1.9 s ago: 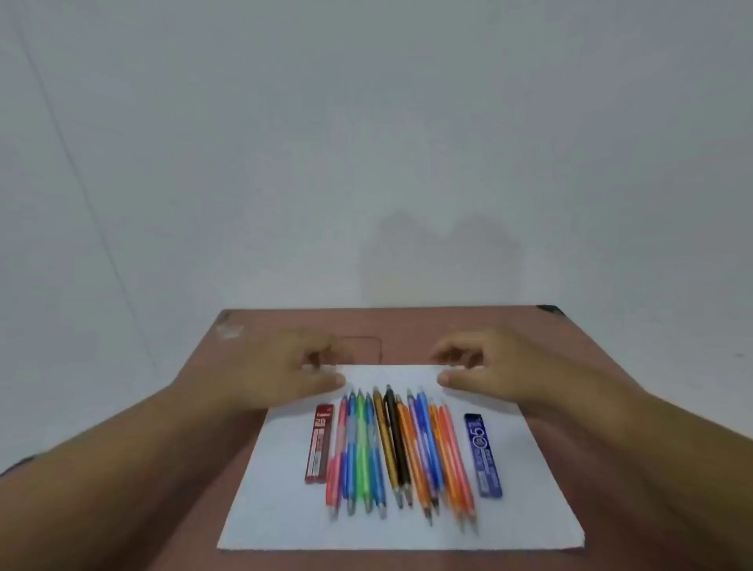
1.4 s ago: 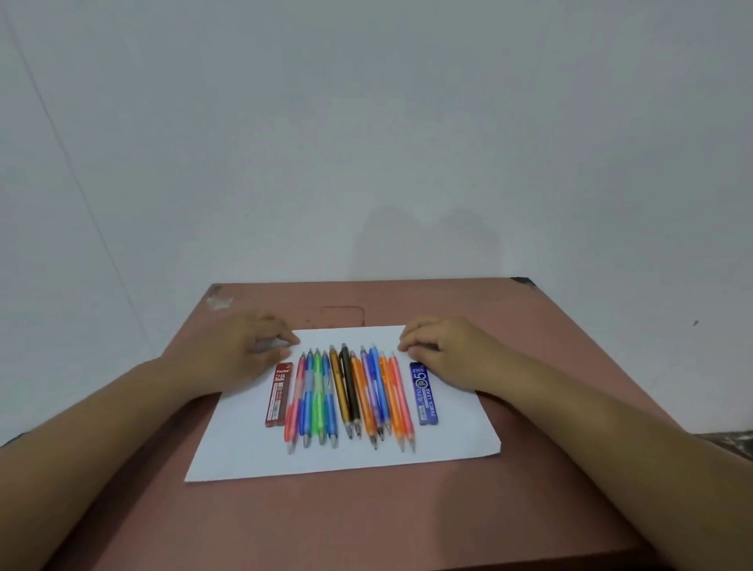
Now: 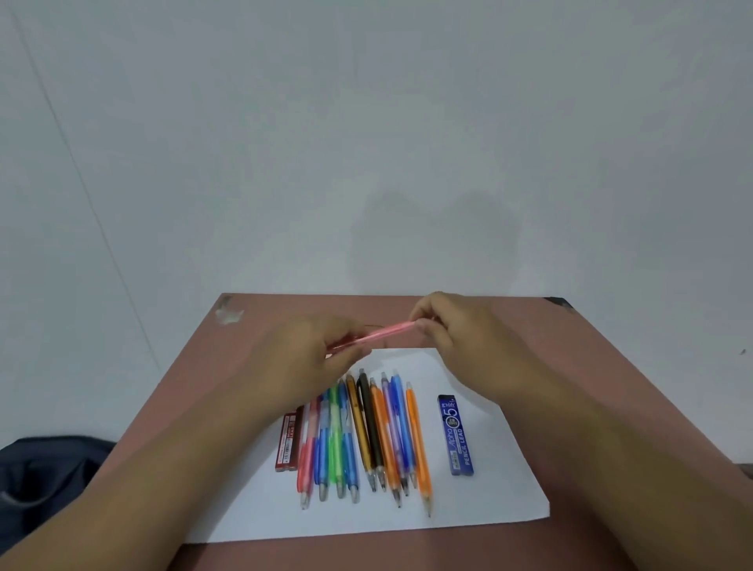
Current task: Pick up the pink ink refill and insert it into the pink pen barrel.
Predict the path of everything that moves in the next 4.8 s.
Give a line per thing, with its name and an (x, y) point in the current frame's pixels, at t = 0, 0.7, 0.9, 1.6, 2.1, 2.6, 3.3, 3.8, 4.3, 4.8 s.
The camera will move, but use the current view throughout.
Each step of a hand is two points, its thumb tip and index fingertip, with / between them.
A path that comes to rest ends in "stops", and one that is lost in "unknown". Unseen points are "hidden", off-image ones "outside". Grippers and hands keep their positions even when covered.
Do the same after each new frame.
pink mechanical pencil: (371, 337) (349, 342) (351, 344) (350, 346) (369, 342) (358, 340) (371, 340) (388, 334) (396, 351) (395, 348)
tiny white pencil eraser: hidden hidden hidden hidden (408, 339) (436, 351) (429, 378) stops
left hand: (371, 346)/(375, 328) (338, 344)/(343, 331) (341, 346)/(345, 333) (340, 348)/(346, 333) (353, 348)/(358, 334) (347, 347)/(353, 332) (361, 348)/(368, 331) (359, 342)/(366, 329) (357, 350)/(366, 336) (348, 338)/(358, 336)
right hand: (416, 318)/(412, 328) (421, 356)/(422, 361) (423, 358)/(422, 363) (428, 355)/(415, 346) (411, 343)/(405, 340) (439, 352)/(438, 353) (428, 341)/(423, 325) (427, 329)/(422, 328) (433, 347)/(427, 344) (457, 406)/(431, 387)

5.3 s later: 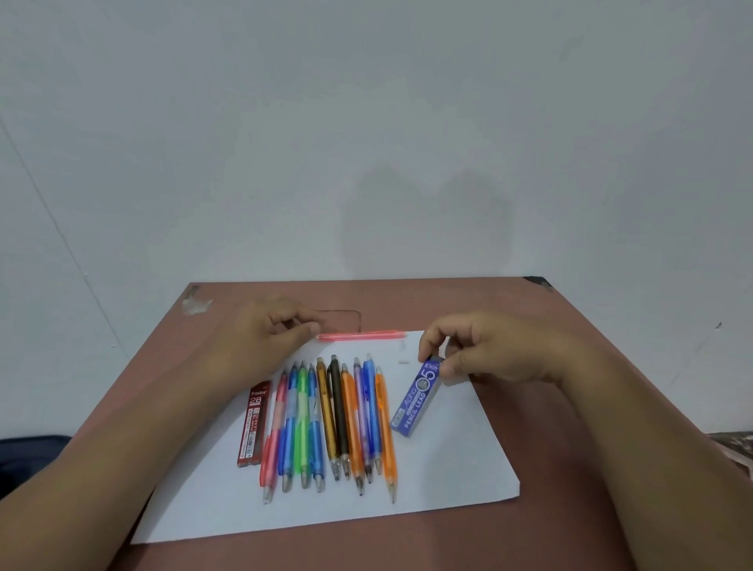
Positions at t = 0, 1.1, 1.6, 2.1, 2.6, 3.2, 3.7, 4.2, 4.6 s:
blue pencil lead case: (418, 396) (372, 316) (360, 329) (370, 312) (369, 317) (362, 318) (379, 301) stops
left hand: (321, 323)/(328, 321) (351, 310)/(356, 278) (333, 309)/(352, 304) (327, 296)/(345, 305) (337, 321)/(353, 325) (339, 317)/(353, 324) (329, 300)/(349, 319) (342, 322)/(349, 323) (341, 316)/(347, 321)
right hand: (440, 372)/(424, 363) (362, 326)/(351, 304) (356, 346)/(340, 309) (380, 316)/(362, 297) (387, 325)/(359, 287) (387, 323)/(365, 291) (397, 315)/(372, 264) (395, 314)/(373, 274) (392, 316)/(372, 279)

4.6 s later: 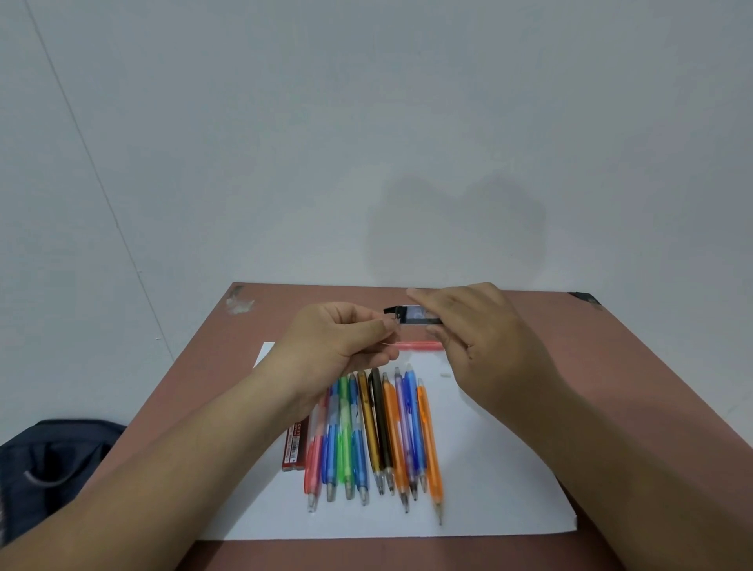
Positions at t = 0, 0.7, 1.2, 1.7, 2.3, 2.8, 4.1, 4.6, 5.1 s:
pink mechanical pencil: (405, 346) (405, 346) (405, 346) (405, 346) (405, 346) (405, 346) (405, 346) (421, 342) (420, 306)
blue pencil lead case: (424, 316) (460, 309) (457, 313) (452, 327) (451, 330) (462, 327) (470, 419) stops
thin pencil lead: hidden (346, 315) (345, 319) (355, 317) (357, 317) (358, 317) (414, 322) (450, 307) (490, 275)
left hand: (388, 325)/(392, 331) (334, 298)/(342, 311) (333, 297)/(341, 309) (342, 305)/(345, 307) (343, 308)/(347, 309) (344, 309)/(348, 312) (404, 320)/(404, 301) (400, 337)/(406, 343) (384, 316)/(400, 314)
right hand: (437, 327)/(419, 289) (451, 320)/(448, 263) (448, 315)/(460, 256) (445, 337)/(440, 288) (435, 335)/(439, 281) (445, 321)/(466, 275) (431, 327)/(420, 319) (461, 316)/(450, 309) (484, 291)/(478, 286)

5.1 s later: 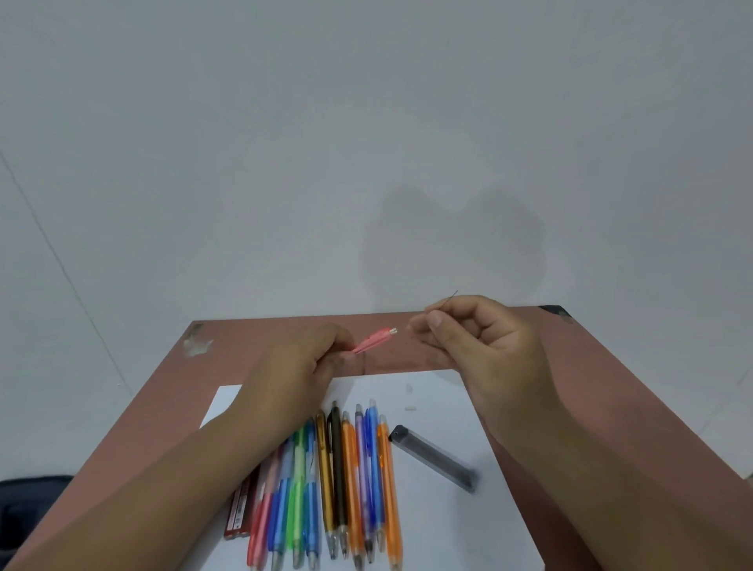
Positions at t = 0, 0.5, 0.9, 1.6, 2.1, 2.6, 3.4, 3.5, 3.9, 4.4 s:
pink mechanical pencil: (362, 346) (354, 338) (358, 339) (362, 340) (364, 343) (367, 344) (351, 328) (353, 332) (357, 343) (361, 346)
thin pencil lead: (441, 304) (404, 315) (410, 314) (408, 315) (403, 318) hidden hidden hidden hidden hidden
tiny white pencil eraser: (409, 407) (409, 407) (409, 407) (409, 407) (409, 407) (409, 407) (409, 407) (407, 406) (411, 339) (401, 342)
left hand: (343, 350)/(357, 348) (336, 340)/(353, 324) (336, 341)/(354, 326) (343, 344)/(357, 330) (347, 346)/(359, 335) (353, 349)/(363, 339) (343, 344)/(351, 320) (343, 346)/(350, 321) (334, 348)/(358, 330) (339, 351)/(360, 335)
right hand: (436, 321)/(430, 315) (424, 324)/(410, 316) (427, 323)/(414, 312) (427, 323)/(415, 312) (424, 324)/(411, 312) (408, 334)/(401, 313) (412, 400)/(412, 402) (404, 404)/(403, 406) (424, 343)/(415, 343) (413, 344)/(407, 342)

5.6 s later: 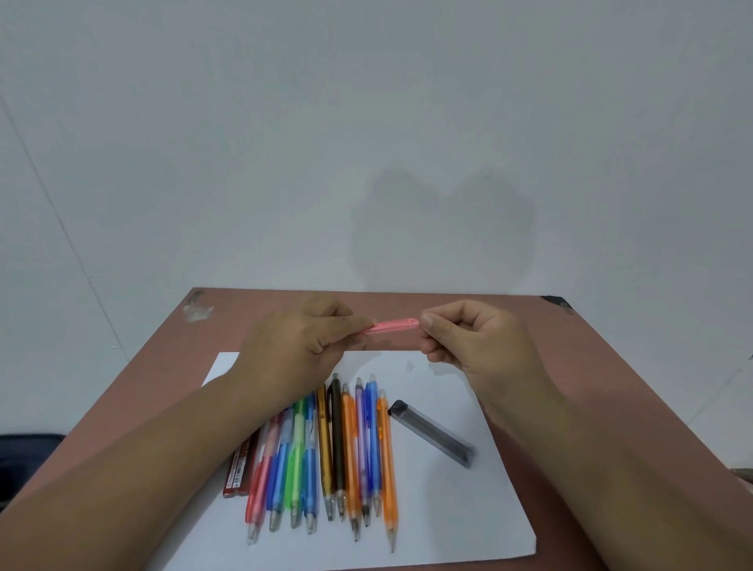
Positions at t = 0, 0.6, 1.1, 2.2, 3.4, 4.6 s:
pink mechanical pencil: (374, 327) (356, 315) (364, 321) (422, 333) (501, 321) (501, 323)
small clear pencil cap: hidden (404, 363) (421, 314) hidden hidden hidden
left hand: (349, 332)/(368, 319) (347, 320)/(357, 306) (339, 326)/(361, 312) (393, 323)/(408, 335) (395, 299)/(452, 358) (398, 304)/(453, 355)
right hand: (428, 319)/(423, 321) (407, 362)/(400, 358) (426, 316)/(425, 302) (472, 276)/(441, 299) (562, 280)/(551, 300) (567, 276)/(555, 299)

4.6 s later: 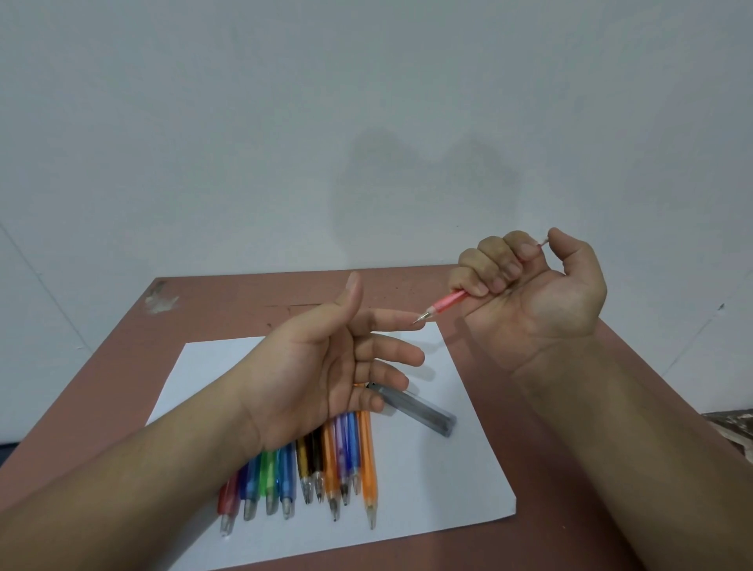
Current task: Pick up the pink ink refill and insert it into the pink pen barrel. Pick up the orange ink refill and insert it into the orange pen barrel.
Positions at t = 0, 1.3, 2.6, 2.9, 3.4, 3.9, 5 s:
pink mechanical pencil: (473, 288) (432, 292) hidden (581, 399) stops
orange mechanical pencil: (368, 459) (368, 459) (368, 459) (368, 459) (367, 453) (372, 419) (311, 307)
left hand: (362, 276)/(425, 326) (419, 346)/(424, 350) (422, 389)/(412, 346) (315, 419)/(316, 349) (294, 400)/(296, 370) (303, 370)/(305, 332) (281, 312)/(287, 304)
right hand: (538, 235)/(526, 259) (415, 263)/(402, 260) (528, 367)/(528, 352) (400, 374)/(368, 367) (369, 447)/(362, 432) (376, 415)/(359, 400) (373, 302)/(370, 282)

